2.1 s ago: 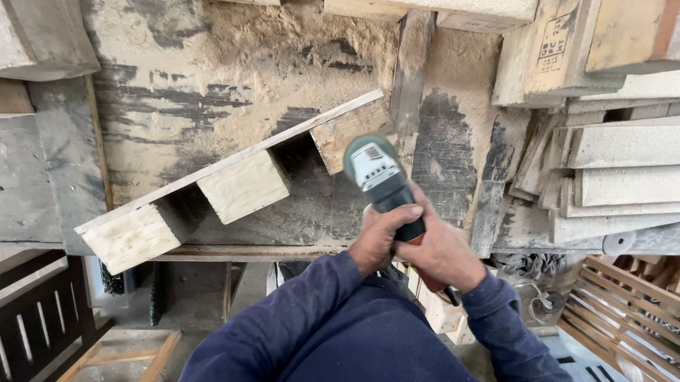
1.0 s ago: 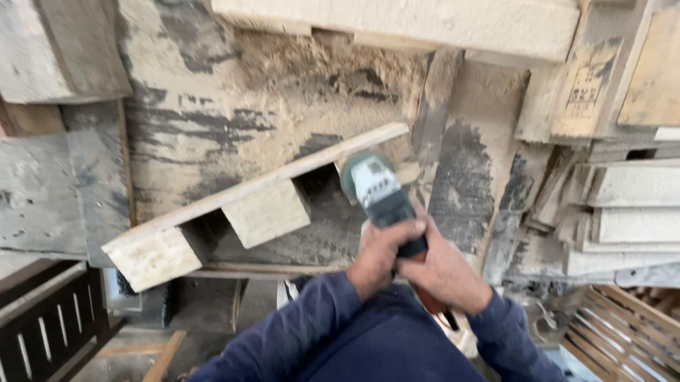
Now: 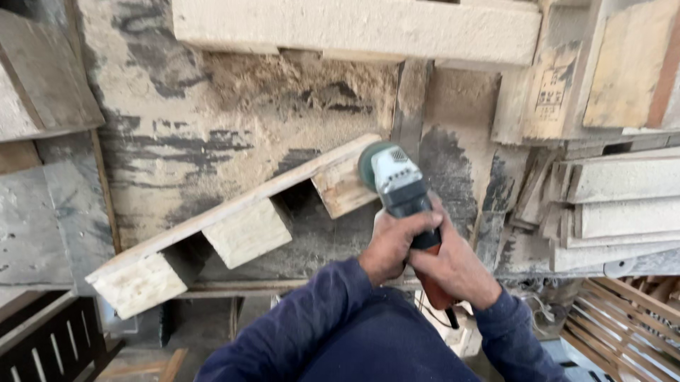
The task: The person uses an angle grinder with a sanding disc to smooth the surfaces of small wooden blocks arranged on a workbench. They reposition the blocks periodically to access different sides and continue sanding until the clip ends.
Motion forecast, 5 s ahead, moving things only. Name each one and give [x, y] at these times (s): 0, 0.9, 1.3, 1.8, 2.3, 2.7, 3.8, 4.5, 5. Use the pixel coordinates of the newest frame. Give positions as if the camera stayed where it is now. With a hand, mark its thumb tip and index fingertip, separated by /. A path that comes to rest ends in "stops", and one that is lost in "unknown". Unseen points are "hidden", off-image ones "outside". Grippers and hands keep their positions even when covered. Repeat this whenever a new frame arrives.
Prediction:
angle grinder: [412, 209] [420, 231] [395, 227] [368, 221] [356, 217] [407, 206] [427, 230] [429, 227] [407, 240]
left hand: [435, 230]/[435, 223] [446, 234]/[439, 220] [417, 231]/[415, 219] [388, 229]/[389, 220] [376, 224]/[374, 211] [430, 218]/[426, 202] [451, 243]/[447, 228] [453, 244]/[452, 233] [431, 244]/[430, 228]
right hand: [413, 265]/[430, 203] [416, 267]/[435, 200] [396, 272]/[405, 198] [374, 270]/[380, 214] [365, 267]/[375, 191] [407, 255]/[423, 182] [430, 277]/[446, 210] [430, 279]/[448, 212] [410, 285]/[422, 211]

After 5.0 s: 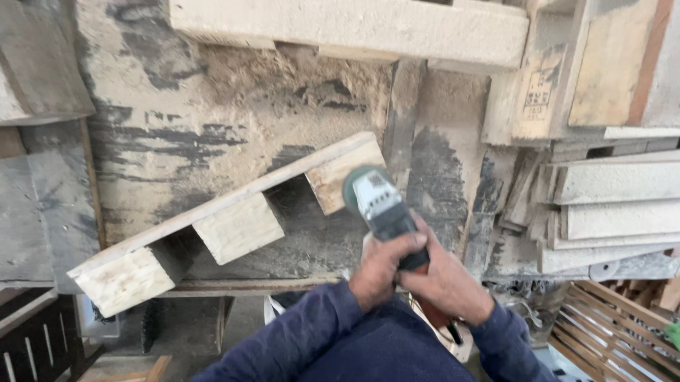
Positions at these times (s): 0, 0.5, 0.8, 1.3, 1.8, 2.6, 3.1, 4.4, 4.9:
angle grinder: [395, 229] [405, 232] [408, 244] [371, 233] [355, 233] [430, 248] [377, 271] [366, 288] [329, 254]
left hand: [419, 232]/[418, 218] [431, 244]/[429, 231] [432, 255]/[430, 242] [391, 244]/[392, 236] [372, 239]/[374, 227] [451, 262]/[448, 246] [397, 279]/[394, 262] [387, 313]/[381, 287] [350, 263]/[352, 249]
right hand: [398, 273]/[410, 201] [406, 277]/[422, 217] [402, 289]/[419, 222] [377, 285]/[384, 224] [361, 283]/[371, 211] [420, 288]/[446, 231] [379, 316]/[392, 247] [361, 330]/[376, 275] [320, 299]/[337, 232]

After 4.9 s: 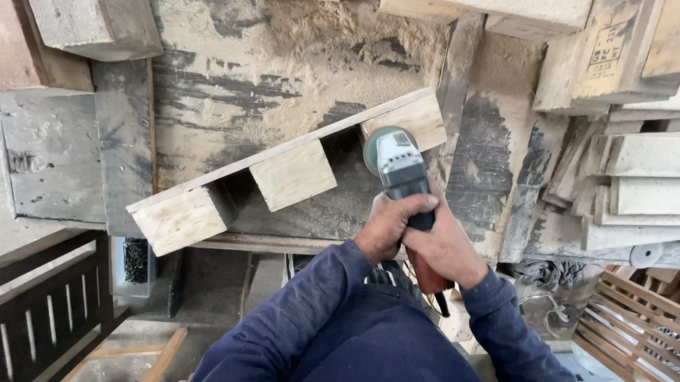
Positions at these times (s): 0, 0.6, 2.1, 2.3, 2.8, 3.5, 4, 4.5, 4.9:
angle grinder: [410, 193] [417, 204] [535, 203] [531, 208] [468, 189] [385, 172] [405, 194] [404, 189] [411, 194]
wooden plank with three attached blocks: [291, 169] [291, 169] [291, 169] [291, 169] [291, 169] [291, 169] [286, 128] [279, 122] [274, 104]
left hand: [430, 203]/[429, 194] [437, 216]/[435, 204] [558, 213]/[549, 201] [519, 266]/[494, 220] [434, 290]/[430, 244] [348, 280]/[335, 220] [300, 166]/[278, 96] [314, 153]/[289, 78] [293, 128]/[252, 69]
right hand: [404, 231]/[420, 172] [416, 245]/[430, 183] [522, 229]/[545, 188] [515, 239]/[523, 203] [463, 218]/[452, 198] [373, 199]/[384, 167] [382, 216]/[393, 190] [382, 212]/[394, 185] [393, 218]/[404, 188]

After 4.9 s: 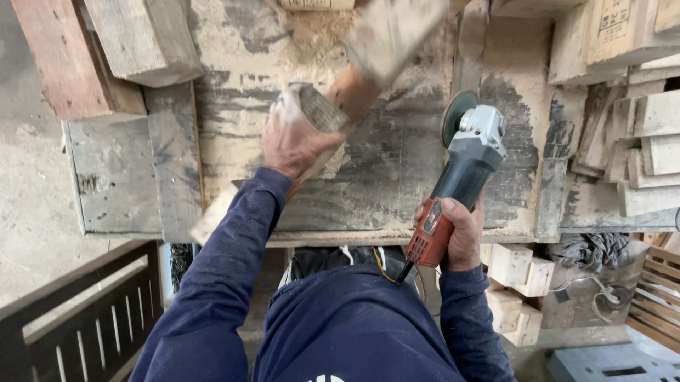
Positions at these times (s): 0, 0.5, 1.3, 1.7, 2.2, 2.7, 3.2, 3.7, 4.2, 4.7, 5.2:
angle grinder: [460, 180] [468, 172] [439, 174] [431, 185] [465, 192] [501, 196] [472, 220] [391, 219] [320, 213] [352, 235] [328, 259]
wooden plank with three attached blocks: [322, 119] [285, 105] [307, 179] [312, 167] [333, 133] [333, 167] [326, 160] [345, 160] stops
left hand: [341, 136]/[303, 90] [258, 119]/[221, 106] [345, 223]/[312, 185] [328, 197]/[308, 138] [349, 164]/[325, 100] [349, 194]/[327, 134] [350, 191]/[321, 129] [379, 296]/[360, 248] [355, 299]/[334, 277] [360, 300]/[325, 268] [337, 259]/[337, 245]
right hand: [447, 203]/[451, 177] [456, 205]/[460, 171] [428, 209]/[433, 164] [413, 218]/[428, 178] [440, 219]/[461, 185] [480, 219]/[492, 183] [458, 252]/[475, 192] [379, 258]/[393, 193] [312, 235]/[321, 207] [349, 266]/[349, 223] [350, 298]/[332, 237]

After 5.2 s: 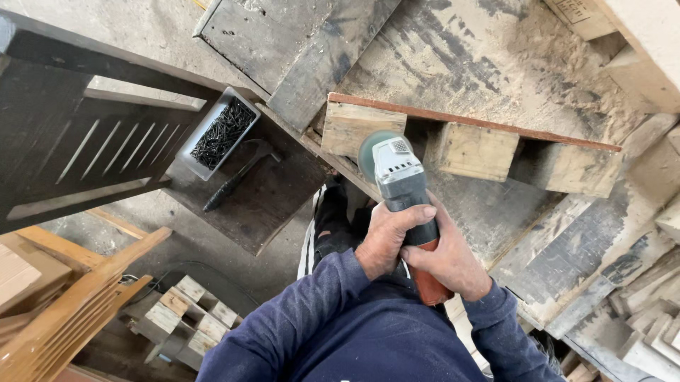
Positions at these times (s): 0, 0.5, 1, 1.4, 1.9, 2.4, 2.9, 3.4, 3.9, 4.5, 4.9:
angle grinder: [409, 207] [377, 165] [356, 152] [368, 150] [402, 153] [402, 152] [407, 153] [349, 142] [400, 153] [363, 147] [353, 162]
left hand: [427, 212]/[426, 201] [389, 155]/[394, 153] [366, 131]/[376, 139] [380, 130]/[388, 138] [414, 137]/[419, 145] [421, 138]/[425, 147] [418, 140]/[425, 148] [359, 127]/[370, 140] [413, 138]/[419, 146] [370, 129]/[379, 138] [361, 150]/[370, 150]
right hand: [407, 253]/[419, 192] [375, 202]/[389, 147] [355, 175]/[371, 126] [363, 175]/[381, 126] [392, 181]/[408, 143] [398, 176]/[421, 132] [396, 178]/[421, 137] [344, 170]/[369, 124] [392, 175]/[416, 133] [357, 172]/[376, 128] [351, 198]/[369, 138]

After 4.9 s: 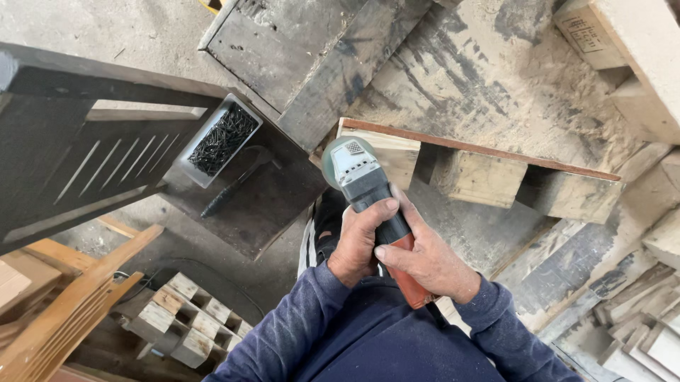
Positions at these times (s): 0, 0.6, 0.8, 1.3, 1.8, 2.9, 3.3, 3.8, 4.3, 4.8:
angle grinder: [379, 209] [408, 217] [422, 215] [424, 218] [383, 226] [380, 214] [384, 210] [385, 194] [382, 202] [389, 225]
left hand: [390, 201]/[395, 195] [421, 216]/[423, 205] [436, 216]/[437, 207] [438, 217]/[439, 208] [396, 219]/[397, 207] [390, 198]/[395, 188] [394, 193]/[398, 182] [395, 194]/[402, 189] [391, 195]/[396, 190] [400, 222]/[403, 207]
right hand: [378, 248]/[393, 182] [404, 258]/[422, 196] [416, 253]/[439, 195] [415, 256]/[441, 197] [388, 264]/[394, 197] [381, 248]/[388, 181] [383, 241]/[395, 175] [389, 240]/[400, 181] [388, 245]/[398, 182] [392, 265]/[399, 195]

